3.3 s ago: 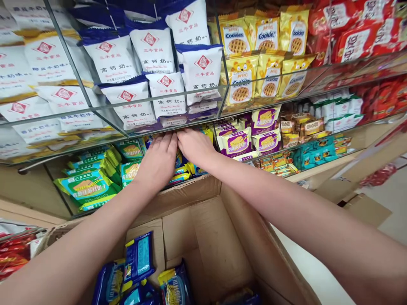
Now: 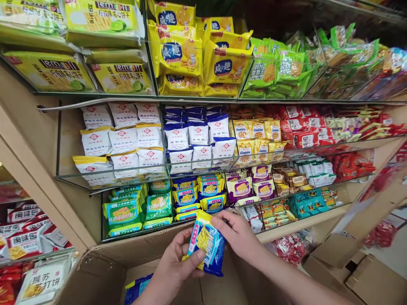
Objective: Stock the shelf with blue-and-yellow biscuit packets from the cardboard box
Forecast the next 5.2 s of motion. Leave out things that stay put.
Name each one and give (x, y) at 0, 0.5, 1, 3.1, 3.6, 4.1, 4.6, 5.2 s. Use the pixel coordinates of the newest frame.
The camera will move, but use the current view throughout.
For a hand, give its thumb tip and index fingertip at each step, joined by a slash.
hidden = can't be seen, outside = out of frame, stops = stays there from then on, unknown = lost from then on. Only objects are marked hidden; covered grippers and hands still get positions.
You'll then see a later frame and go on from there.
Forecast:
blue-and-yellow biscuit packet: (206, 244) (199, 235) (190, 183) hidden hidden hidden hidden hidden
blue-and-yellow biscuit packet: hidden hidden hidden (187, 286) (198, 251) (199, 230) (193, 187) hidden
left hand: (206, 246)/(199, 229) (197, 225)/(186, 223) (201, 203)/(200, 184) (189, 289)/(187, 285) (195, 249)/(195, 237) (197, 231)/(199, 231) (189, 180)/(190, 181) (185, 173)/(190, 175)
right hand: (213, 219)/(212, 228) (214, 254)/(203, 234) (219, 189)/(214, 179) (203, 281)/(194, 246) (205, 235)/(204, 235) (212, 233)/(210, 215) (209, 211)/(203, 197) (202, 192)/(193, 179)

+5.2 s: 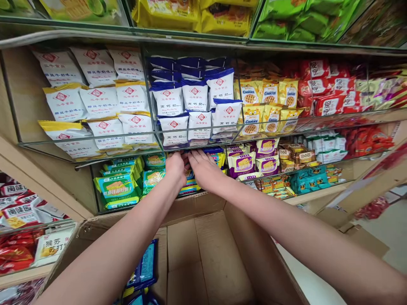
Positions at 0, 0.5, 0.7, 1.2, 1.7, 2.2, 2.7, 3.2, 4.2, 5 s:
blue-and-yellow biscuit packet: (145, 265) (145, 265) (145, 265) (143, 270) (139, 274) (182, 236) (178, 231) (168, 225) hidden hidden
left hand: (179, 147)/(185, 149) (178, 217)/(178, 218) (149, 266)/(160, 250) (131, 280)/(151, 248) (146, 276)/(149, 258) (177, 217)/(174, 218) (155, 210)/(187, 223) (169, 233)/(160, 197) (200, 171)/(194, 150) (202, 169)/(201, 149)
right hand: (198, 167)/(189, 153) (214, 200)/(207, 196) (216, 212)/(209, 209) (215, 210)/(209, 211) (216, 211)/(213, 212) (189, 207)/(192, 212) (196, 221)/(193, 215) (189, 242)/(181, 234) (216, 157)/(213, 153) (214, 162)/(207, 152)

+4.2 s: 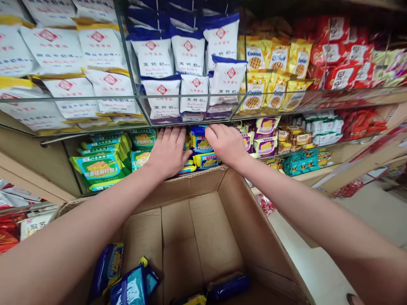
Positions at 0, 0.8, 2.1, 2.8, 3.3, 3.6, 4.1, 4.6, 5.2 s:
blue-and-yellow biscuit packet: hidden hidden hidden (185, 206) (177, 168) (169, 146) (171, 149) (174, 145) (182, 150)
left hand: (192, 151)/(185, 127) (195, 149)/(194, 126) unknown
right hand: (209, 135)/(206, 132) (208, 141)/(200, 130) (246, 191)/(239, 168) (189, 180)/(181, 177) (196, 169)/(194, 167) (185, 148)/(186, 146) (182, 152)/(179, 141) (182, 152)/(177, 139) (191, 158)/(189, 147)

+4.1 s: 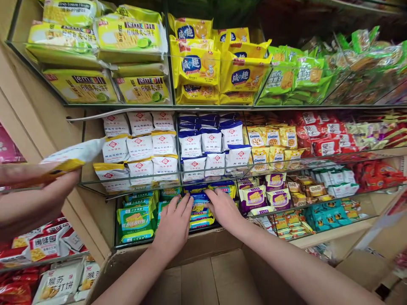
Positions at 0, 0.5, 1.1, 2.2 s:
blue-and-yellow biscuit packet: (199, 202) (202, 199) (211, 206) (225, 210)
left hand: (187, 216)/(194, 200) (194, 204)/(199, 194) (201, 214)/(198, 206) (207, 222)/(214, 220)
right hand: (208, 205)/(205, 194) (209, 206)/(205, 194) (219, 214)/(216, 203) (232, 209)/(224, 203)

